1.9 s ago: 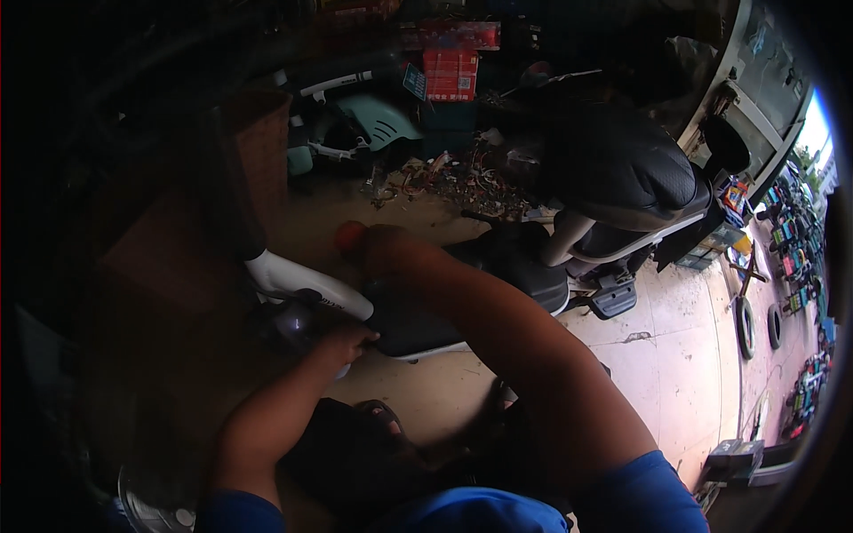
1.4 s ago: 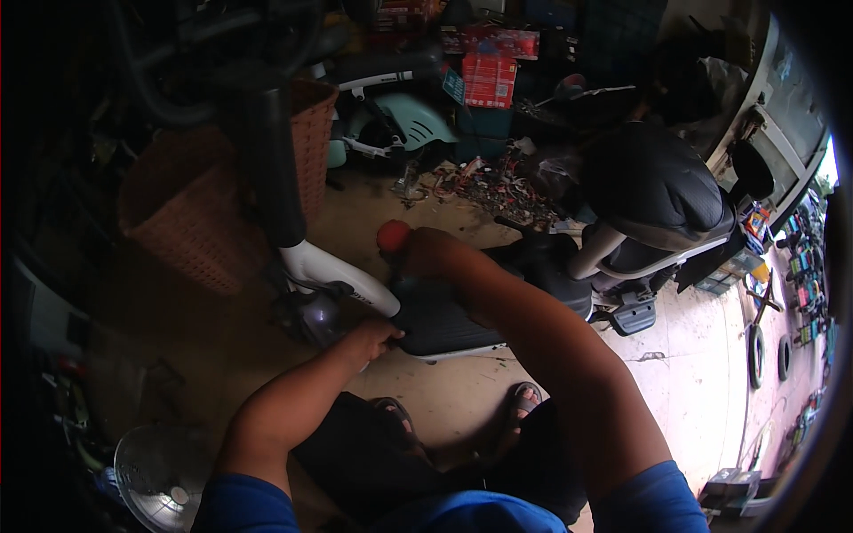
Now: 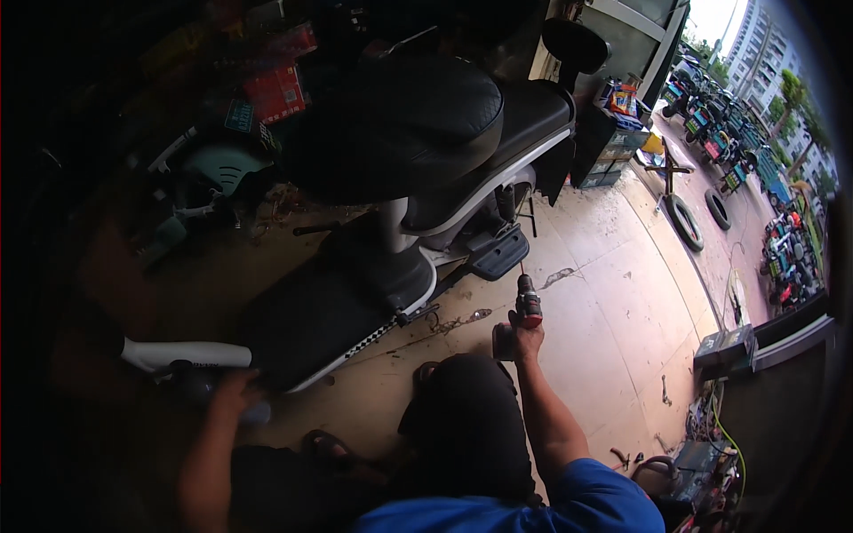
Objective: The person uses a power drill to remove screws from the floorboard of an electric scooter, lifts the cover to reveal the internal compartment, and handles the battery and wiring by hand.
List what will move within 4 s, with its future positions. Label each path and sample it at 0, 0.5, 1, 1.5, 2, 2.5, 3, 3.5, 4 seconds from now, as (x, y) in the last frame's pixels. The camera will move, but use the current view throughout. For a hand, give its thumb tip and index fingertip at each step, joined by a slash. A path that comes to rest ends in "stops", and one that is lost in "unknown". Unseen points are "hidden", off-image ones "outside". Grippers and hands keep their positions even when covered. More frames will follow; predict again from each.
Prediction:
red and black cordless drill: (526, 313) (517, 322) (493, 330) stops
black plastic floorboard cover: (336, 309) (336, 309) (336, 309) (336, 299) (330, 300) (317, 297) (302, 283) (276, 274) (258, 260)
left hand: (253, 373)/(253, 367) (247, 371)/(247, 369) (245, 362)/(246, 355) (264, 357)/(265, 352) (256, 364)/(252, 355) (244, 355)/(248, 345) (217, 343)/(223, 328) (180, 315)/(193, 295) (180, 285)/(190, 276)
right hand: (511, 315)/(519, 312) (502, 326)/(509, 330) (455, 291)/(455, 287) (412, 254)/(421, 256) (410, 255)/(423, 257) (399, 254)/(417, 256) (396, 240)/(407, 255) (383, 236)/(381, 241) (354, 210)/(327, 214)

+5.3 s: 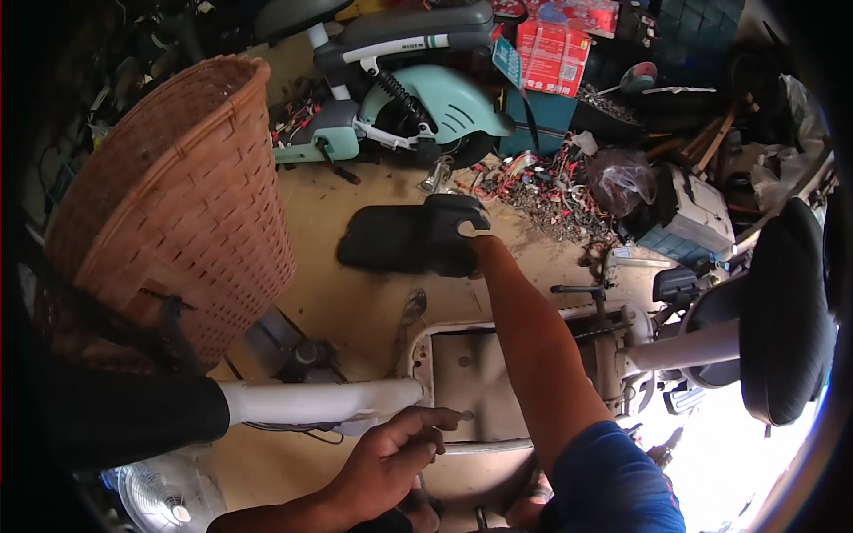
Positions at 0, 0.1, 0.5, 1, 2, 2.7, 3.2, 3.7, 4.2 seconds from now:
black plastic floorboard cover: (413, 239) (387, 255) (408, 245) stops
dusty rectangular battery cover sheet: (480, 386) (480, 386) (480, 386) (480, 386) (484, 379) (465, 398) (408, 397) (392, 352) (412, 351)
left hand: (432, 450)/(455, 420) (424, 449)/(450, 420) (443, 452)/(470, 435) (524, 527)/(550, 511) (513, 515)/(535, 505) (511, 527)/(527, 517) (473, 482)/(474, 456) (411, 425)/(406, 408) (422, 414)/(417, 397)
right hand: (462, 256)/(470, 250) (467, 271)/(469, 261) (438, 254)/(443, 242) (541, 358)/(546, 348) (518, 339)/(534, 334) (474, 387)/(484, 378) (369, 362)/(376, 367) (485, 469)/(493, 464) (512, 406)/(510, 385)

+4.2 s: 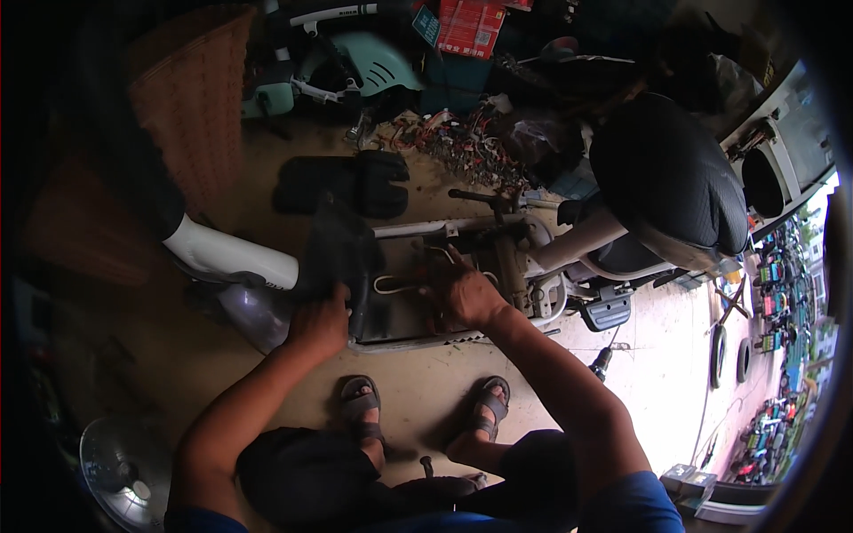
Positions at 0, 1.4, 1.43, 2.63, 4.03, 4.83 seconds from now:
dusty rectangular battery cover sheet: (339, 261) (340, 263) (341, 263) (341, 268) (345, 271) (381, 269)
left hand: (347, 313)/(342, 297) (352, 311)/(351, 299) (353, 311)/(352, 299) (353, 312)/(354, 298) (352, 339)/(345, 328) (408, 340)/(370, 326)
right hand: (428, 300)/(426, 282) (394, 450)/(392, 425) (382, 454)/(382, 431) (436, 321)/(435, 308) (404, 271)/(419, 270) (420, 296)/(418, 286)

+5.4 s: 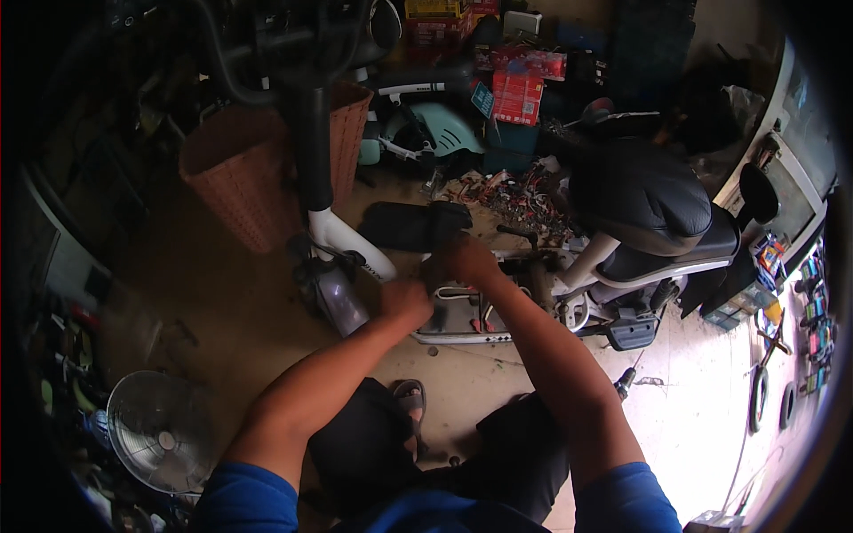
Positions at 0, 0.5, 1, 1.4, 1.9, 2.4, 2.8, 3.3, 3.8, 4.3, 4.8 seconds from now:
dusty rectangular battery cover sheet: (437, 266) (434, 266) (437, 251) (437, 245) (435, 251) (442, 227) (436, 251) (434, 241) (523, 341) (478, 395) (455, 378)
left hand: (423, 301)/(417, 304) (435, 319)/(418, 321) (435, 296)/(413, 303) (437, 286)/(416, 294) (430, 307)/(409, 314) (440, 263)/(419, 273) (422, 319)/(407, 318) (427, 290)/(405, 299) (506, 352)/(482, 354) (471, 412)/(471, 408) (448, 379)/(451, 379)
right hand: (442, 270)/(446, 262) (448, 282)/(455, 276) (439, 260)/(447, 260) (439, 249)/(443, 249) (437, 268)/(443, 267) (439, 236)/(442, 234) (442, 279)/(454, 282) (429, 245)/(438, 252) (515, 279)/(525, 310) (527, 381)/(543, 385) (538, 370)/(550, 372)

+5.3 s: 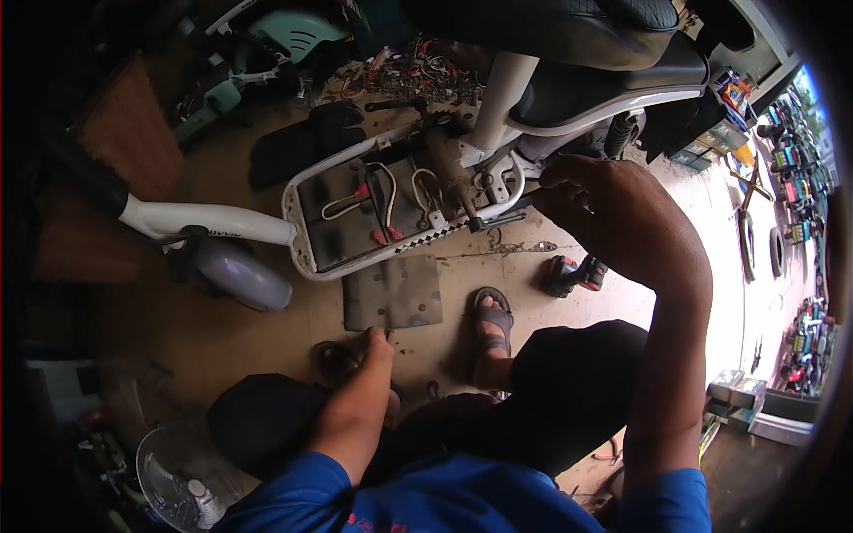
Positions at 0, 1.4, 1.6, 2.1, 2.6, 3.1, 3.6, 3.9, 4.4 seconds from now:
red and black cordless drill: (577, 276) (577, 276) (577, 276) (578, 269) (631, 273) (643, 233) (569, 195) (568, 185) (556, 163)
left hand: (377, 323)/(381, 321) (392, 319)/(394, 316) (396, 305)/(399, 304) (443, 299)/(438, 294) (388, 231)/(387, 224) (408, 215)/(407, 209) (461, 194)/(458, 187) (472, 188)/(472, 187) (488, 193)/(491, 187)
right hand: (550, 204)/(560, 200) (550, 210)/(546, 188) (622, 172)/(611, 164) (563, 277)/(574, 267) (613, 288)/(616, 277) (620, 244)/(626, 200) (554, 211)/(561, 186) (559, 200)/(567, 188) (554, 189)/(559, 173)

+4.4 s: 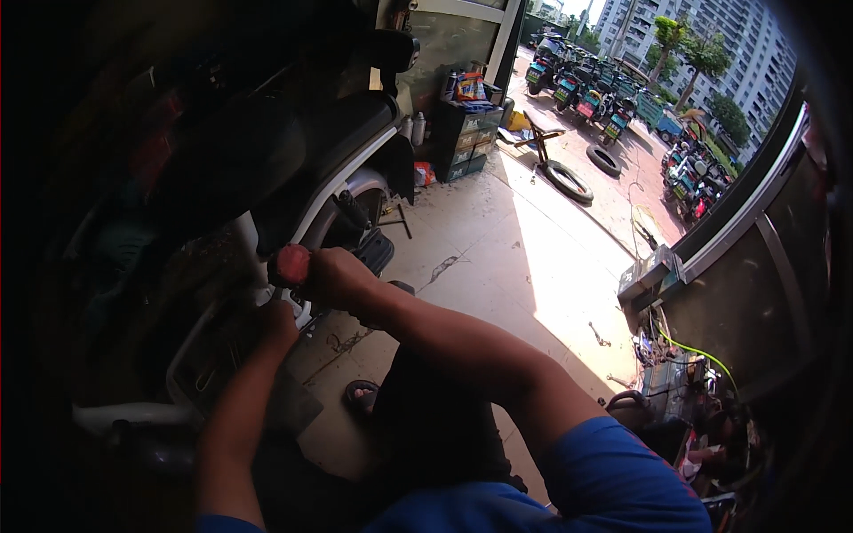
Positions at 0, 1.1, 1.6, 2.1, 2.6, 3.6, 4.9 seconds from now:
red and black cordless drill: (293, 270) (294, 278) (295, 277) (310, 276) (307, 281) (288, 297) (263, 297)
left hand: (298, 313)/(298, 307) (301, 309)/(289, 293) (299, 306)/(291, 293) (301, 312)/(296, 300) (291, 313)/(290, 302) (276, 332)/(279, 325) (286, 321)/(284, 318)
right hand: (309, 287)/(309, 273) (308, 291)/(310, 280) (307, 291)/(311, 280) (319, 290)/(320, 278) (320, 296)/(320, 284) (305, 309)/(306, 305) (286, 311)/(287, 305)

